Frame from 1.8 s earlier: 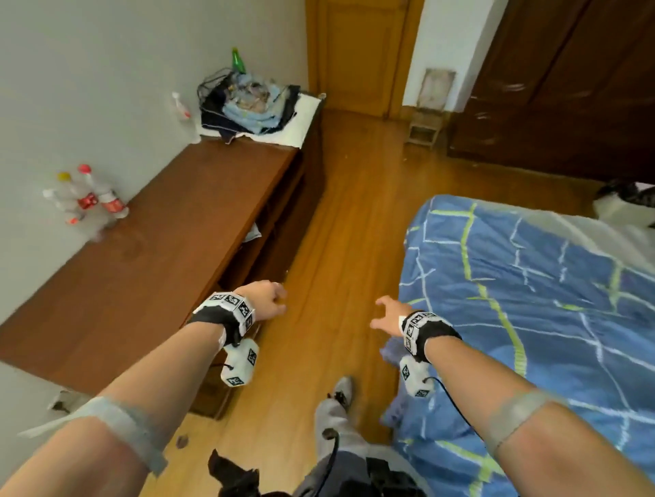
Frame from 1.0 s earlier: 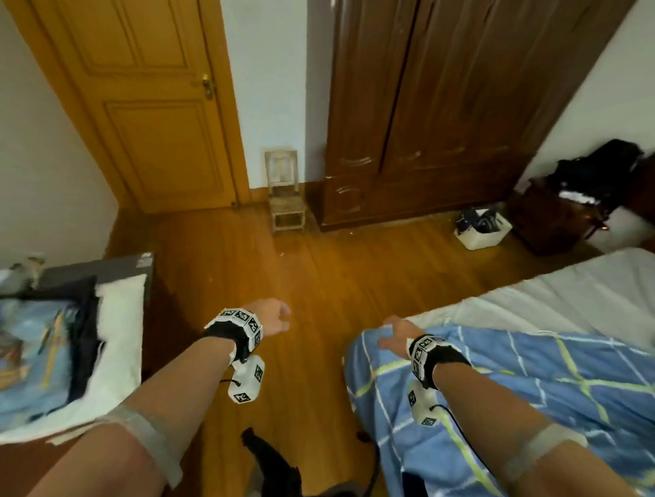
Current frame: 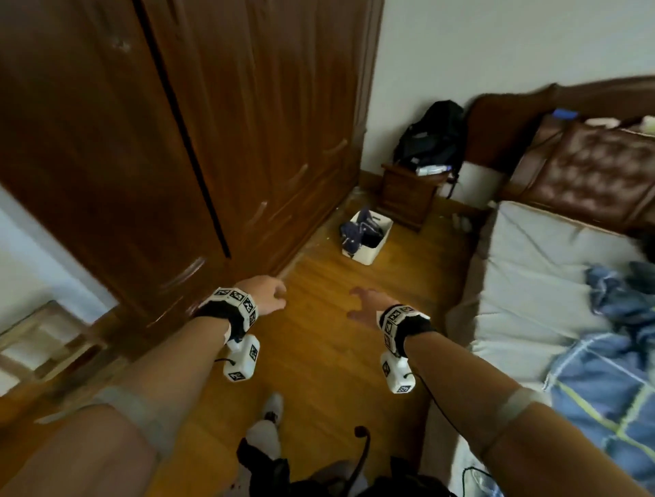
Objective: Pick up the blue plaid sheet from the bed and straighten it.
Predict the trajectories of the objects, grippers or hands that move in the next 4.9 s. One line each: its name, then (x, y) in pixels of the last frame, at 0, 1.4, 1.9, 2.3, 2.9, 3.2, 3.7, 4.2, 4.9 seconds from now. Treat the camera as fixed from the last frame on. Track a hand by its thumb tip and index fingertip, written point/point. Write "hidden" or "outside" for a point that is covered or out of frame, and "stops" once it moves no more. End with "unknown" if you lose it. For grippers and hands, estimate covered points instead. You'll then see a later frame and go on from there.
blue plaid sheet: (609, 389) (609, 389) (609, 389) outside outside outside outside (654, 156) (620, 120)
left hand: (287, 303)/(287, 291) (595, 193)/(600, 198) (599, 242)/(613, 248) (594, 275)/(599, 281) outside outside (634, 126)/(636, 132) (611, 117)/(614, 124) (551, 102)/(549, 107)
right hand: (348, 314)/(352, 291) (609, 227)/(621, 238) (600, 264)/(614, 276) (603, 293)/(604, 298) outside outside (644, 173)/(639, 178) (589, 150)/(593, 155) (544, 118)/(549, 134)

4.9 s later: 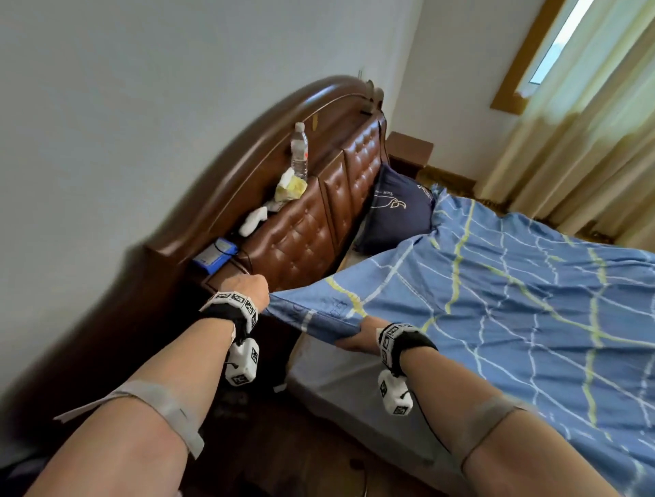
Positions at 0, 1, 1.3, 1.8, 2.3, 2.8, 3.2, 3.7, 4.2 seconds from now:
blue plaid sheet: (512, 307) outside outside outside (582, 399) (534, 340) stops
left hand: (256, 293)/(254, 293) (562, 395)/(528, 392) (510, 437)/(489, 403) (382, 352)/(378, 343) (306, 356)/(307, 351) (440, 395)/(438, 392) outside outside outside
right hand: (330, 345)/(349, 341) (559, 429)/(554, 431) (558, 466)/(567, 464) (450, 400)/(446, 404) (382, 423)/(389, 416) (498, 455)/(499, 449) outside outside outside

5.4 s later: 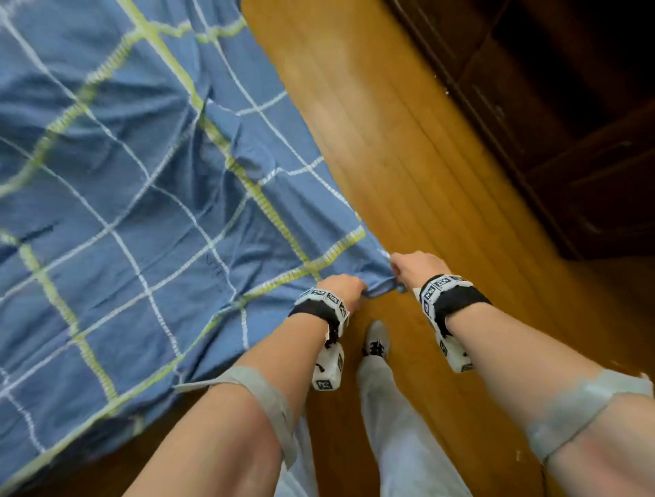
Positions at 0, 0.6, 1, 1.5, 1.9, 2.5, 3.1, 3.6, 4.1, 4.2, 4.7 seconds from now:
blue plaid sheet: (143, 225) (47, 175) stops
left hand: (359, 298)/(358, 300) (244, 157)/(242, 145) outside outside outside outside outside outside outside outside outside
right hand: (402, 276)/(401, 271) (368, 137)/(363, 117) outside outside outside outside outside outside outside outside outside

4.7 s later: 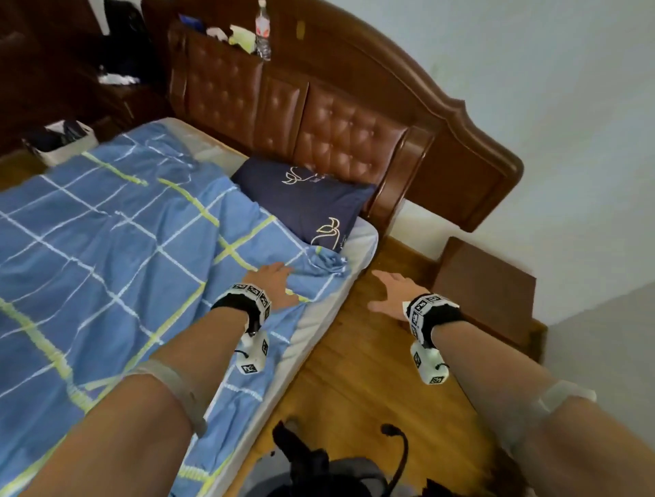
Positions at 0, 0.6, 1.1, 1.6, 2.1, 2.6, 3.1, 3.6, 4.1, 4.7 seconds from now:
blue plaid sheet: (123, 277) (123, 277) (151, 307) (135, 300) (134, 291) (206, 248) (187, 301) (149, 337) (68, 398) outside
left hand: (298, 295)/(293, 266) (298, 270)/(283, 261) (330, 259)/(307, 251) (314, 209)/(305, 210) (355, 178)/(349, 182) (415, 167)/(405, 176) (398, 184)/(389, 189) (377, 220)/(334, 218) (206, 394)/(207, 394) outside
right hand: (367, 305)/(376, 269) (332, 264)/(325, 246) (329, 230)/(328, 235) (330, 128)/(325, 136) (385, 134)/(379, 135) (442, 131)/(437, 132) (402, 123)/(395, 125) (351, 185)/(350, 190) (201, 332)/(186, 354) outside

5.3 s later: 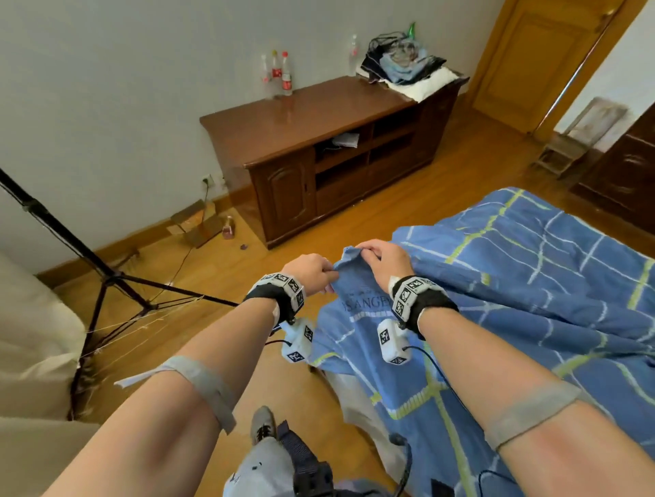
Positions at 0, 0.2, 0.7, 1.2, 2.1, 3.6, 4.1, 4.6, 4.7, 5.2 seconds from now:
blue plaid sheet: (512, 313) (480, 308) (486, 323) (513, 316) (513, 316) (501, 269) (486, 244) (482, 250) (481, 252) (472, 249)
left hand: (336, 274)/(333, 287) (287, 252)/(283, 262) (265, 269)/(269, 277) (369, 248)/(367, 254) (511, 232)/(517, 241) (469, 206)/(471, 203) (443, 203)/(444, 207) (418, 206)/(420, 205) (417, 207)/(418, 205) (380, 249)/(383, 255)
right hand: (363, 250)/(357, 250) (312, 230)/(309, 231) (314, 281)/(316, 275) (402, 276)/(404, 280) (517, 268)/(508, 277) (441, 215)/(451, 226) (372, 235)/(379, 240) (352, 253)/(356, 258) (353, 259)/(357, 266) (353, 258)/(364, 262)

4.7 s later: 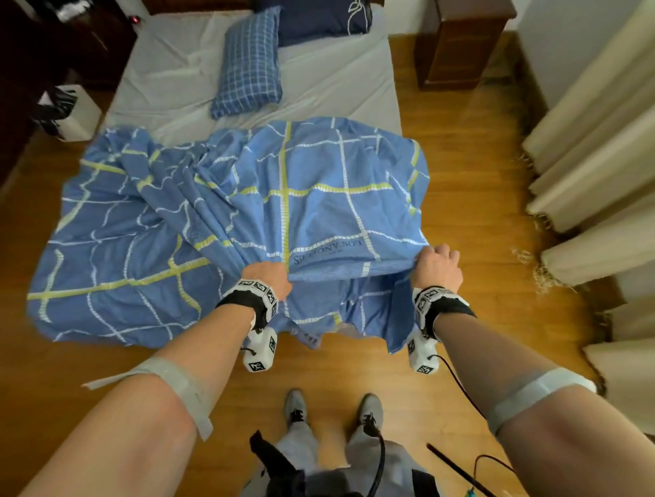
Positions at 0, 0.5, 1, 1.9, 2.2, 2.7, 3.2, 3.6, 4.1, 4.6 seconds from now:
blue plaid sheet: (246, 225) (258, 227) (260, 220) (288, 227) (265, 227) (265, 227) (265, 227) (254, 224) (214, 224) (218, 230)
left hand: (286, 281)/(279, 284) (400, 245)/(396, 244) (411, 224)/(384, 242) (420, 290)/(403, 302) (349, 261)/(339, 278) (99, 247)/(101, 265) (92, 216)/(96, 211) (107, 217)/(114, 207) (108, 224)/(124, 216) (77, 243)/(89, 240)
right hand: (425, 268)/(423, 262) (434, 261)/(433, 241) (399, 282)/(424, 256) (448, 311)/(445, 310) (382, 278)/(385, 271) (182, 250)/(193, 240) (174, 222)/(194, 205) (155, 216)/(167, 228) (117, 240)/(114, 248) (122, 236)/(137, 236)

